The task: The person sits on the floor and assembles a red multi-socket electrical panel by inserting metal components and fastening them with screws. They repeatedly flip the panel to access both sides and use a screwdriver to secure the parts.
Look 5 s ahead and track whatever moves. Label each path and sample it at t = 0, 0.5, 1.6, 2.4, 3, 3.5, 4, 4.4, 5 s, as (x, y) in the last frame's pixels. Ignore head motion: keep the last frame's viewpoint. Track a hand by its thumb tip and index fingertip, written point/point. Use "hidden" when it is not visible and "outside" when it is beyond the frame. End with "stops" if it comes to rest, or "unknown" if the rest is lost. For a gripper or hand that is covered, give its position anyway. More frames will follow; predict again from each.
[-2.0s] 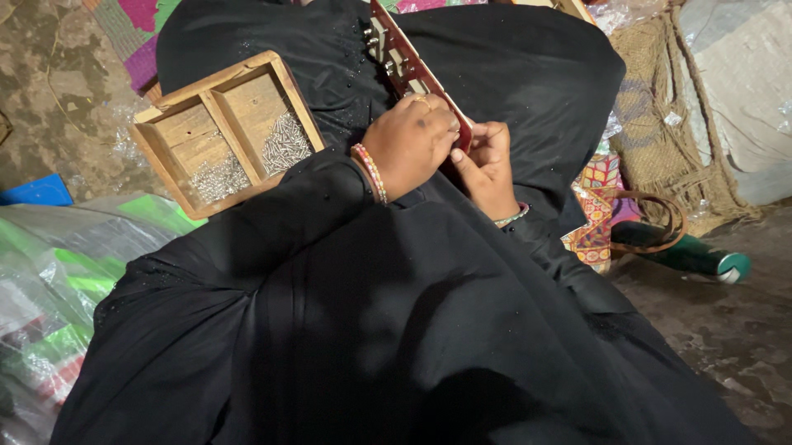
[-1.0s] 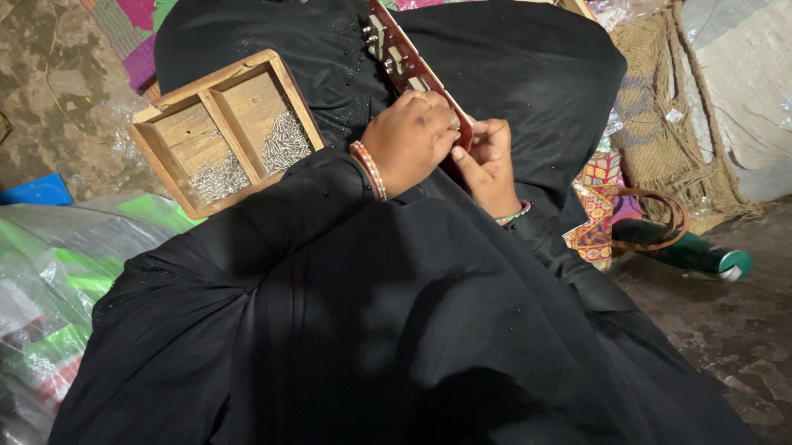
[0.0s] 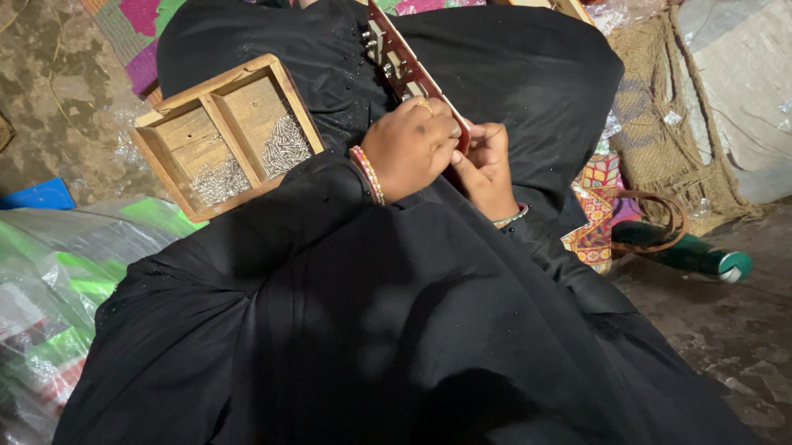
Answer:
red multi-socket electrical panel: (415, 72) (415, 71) (415, 77) (415, 73) (413, 89) (393, 97) (391, 60) (400, 67) (405, 70)
left hand: (452, 141)/(451, 131) (444, 140)/(449, 130) (439, 145)/(456, 135) (434, 119)/(438, 110) (405, 47)/(393, 66) (371, 65)/(373, 72) (359, 46)/(344, 6) (371, 51)/(358, 7) (387, 57)/(373, 12)
right hand: (452, 155)/(470, 132) (452, 155)/(469, 132) (450, 154)/(465, 132) (452, 156)/(472, 132) (445, 164)/(461, 140) (428, 183)/(438, 162) (424, 193)/(431, 172) (433, 137)/(455, 69) (402, 137)/(441, 52)

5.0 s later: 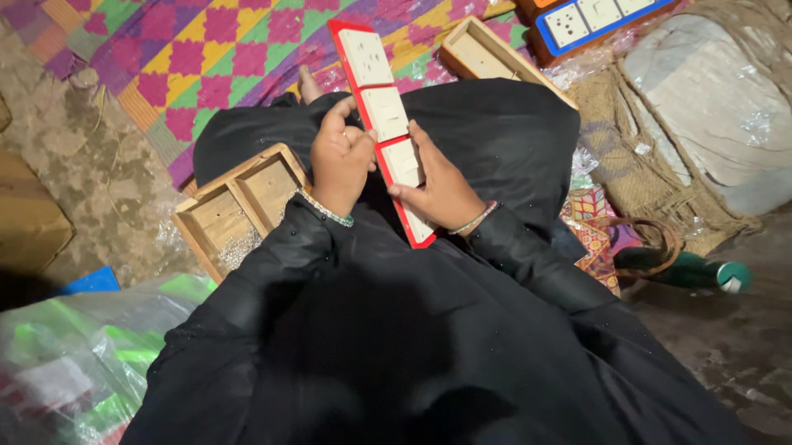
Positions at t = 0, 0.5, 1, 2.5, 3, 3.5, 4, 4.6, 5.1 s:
red multi-socket electrical panel: (389, 138) (392, 140) (399, 144) stops
left hand: (372, 131)/(359, 100) (380, 133)/(370, 100) (390, 138)/(377, 107) (256, 242)/(252, 240) (252, 230)/(246, 234) (252, 202)/(241, 208) (347, 165)/(343, 165) (378, 154)/(379, 153) (383, 151)/(387, 155)
right hand: (392, 191)/(416, 121) (383, 192)/(406, 126) (399, 175)/(398, 139) (445, 145)/(389, 150) (445, 143)/(392, 145) (447, 144)/(393, 150) (452, 143)/(394, 146) (453, 147)/(403, 150) (455, 148)/(400, 155)

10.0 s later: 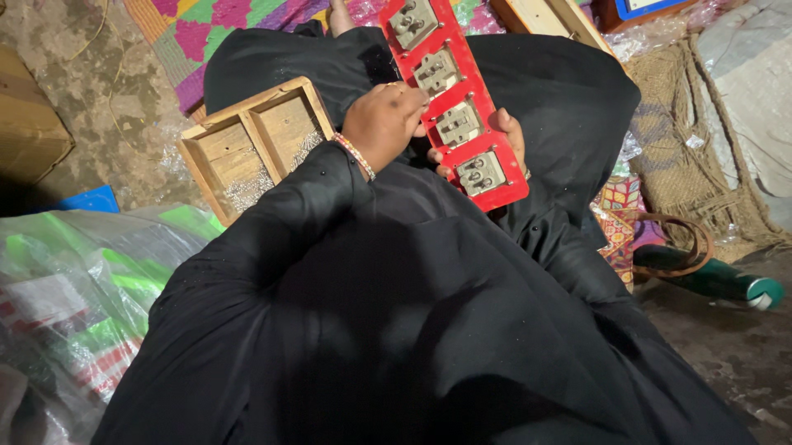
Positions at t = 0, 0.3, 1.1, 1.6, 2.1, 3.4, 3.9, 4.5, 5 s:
red multi-socket electrical panel: (450, 96) (450, 97) (450, 97) (451, 96) (451, 96) (451, 96) (451, 95) (436, 105) (422, 117)
left hand: (421, 109)/(425, 98) (422, 110)/(425, 101) (425, 123)/(428, 104) (422, 110)/(424, 97) (416, 106)/(414, 95) (418, 104)/(414, 94) (424, 107)/(413, 93) (404, 81)/(406, 71) (402, 91)/(402, 81)
right hand: (507, 108)/(446, 102) (508, 108)/(442, 105) (507, 109)/(442, 106) (506, 107)/(442, 107) (505, 108)/(444, 103) (507, 111)/(446, 103) (510, 108)/(450, 102) (496, 130)/(422, 118) (469, 134)/(414, 111)

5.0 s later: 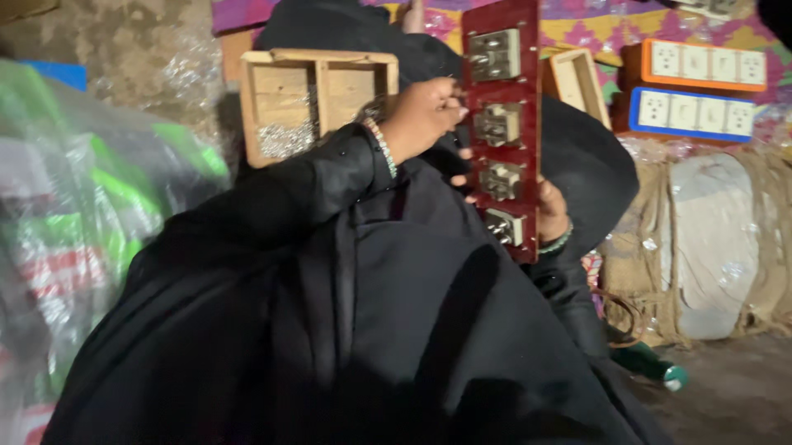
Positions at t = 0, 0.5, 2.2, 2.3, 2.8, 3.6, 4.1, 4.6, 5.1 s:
red multi-socket electrical panel: (504, 148) (494, 155) (554, 149) (550, 150) (550, 152) (523, 165) (513, 161) stops
left hand: (466, 113)/(470, 104) (360, 103)/(355, 100) (458, 74)/(457, 61) (445, 72)/(438, 70) (445, 79)/(441, 78) (515, 107)/(514, 103) (498, 115)/(501, 111) (498, 111)/(498, 109) (494, 116)/(498, 110)
right hand: (548, 184)/(490, 139) (506, 189)/(491, 126) (526, 205)/(590, 149) (524, 206)/(588, 149) (524, 207)/(583, 150) (496, 206)/(532, 144) (488, 206)/(517, 146) stops

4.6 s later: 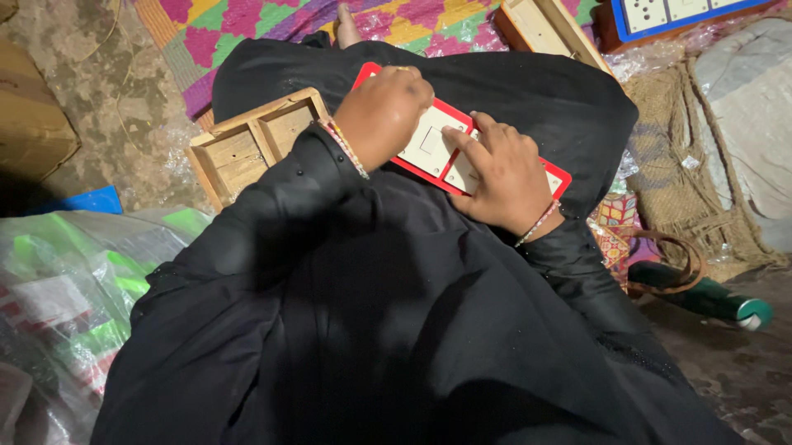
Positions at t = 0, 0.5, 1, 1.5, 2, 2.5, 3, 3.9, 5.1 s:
red multi-socket electrical panel: (457, 147) (452, 148) (451, 142) (448, 143) (450, 129) (484, 118) (464, 127) (466, 132) (470, 141)
left hand: (418, 105)/(419, 103) (419, 110)/(420, 103) (380, 70)/(368, 53) (376, 61)/(378, 47) (348, 43)/(346, 19) (281, 137)/(279, 128) (308, 151)/(309, 142) (250, 175)/(249, 173) (425, 103)/(423, 104)
right hand: (456, 193)/(448, 131) (452, 194)/(445, 134) (452, 188)/(451, 126) (434, 191)/(438, 109) (443, 176)/(448, 86) (494, 118)/(464, 82) (487, 107)/(438, 112) (495, 112)/(437, 118) (509, 124)/(440, 118)

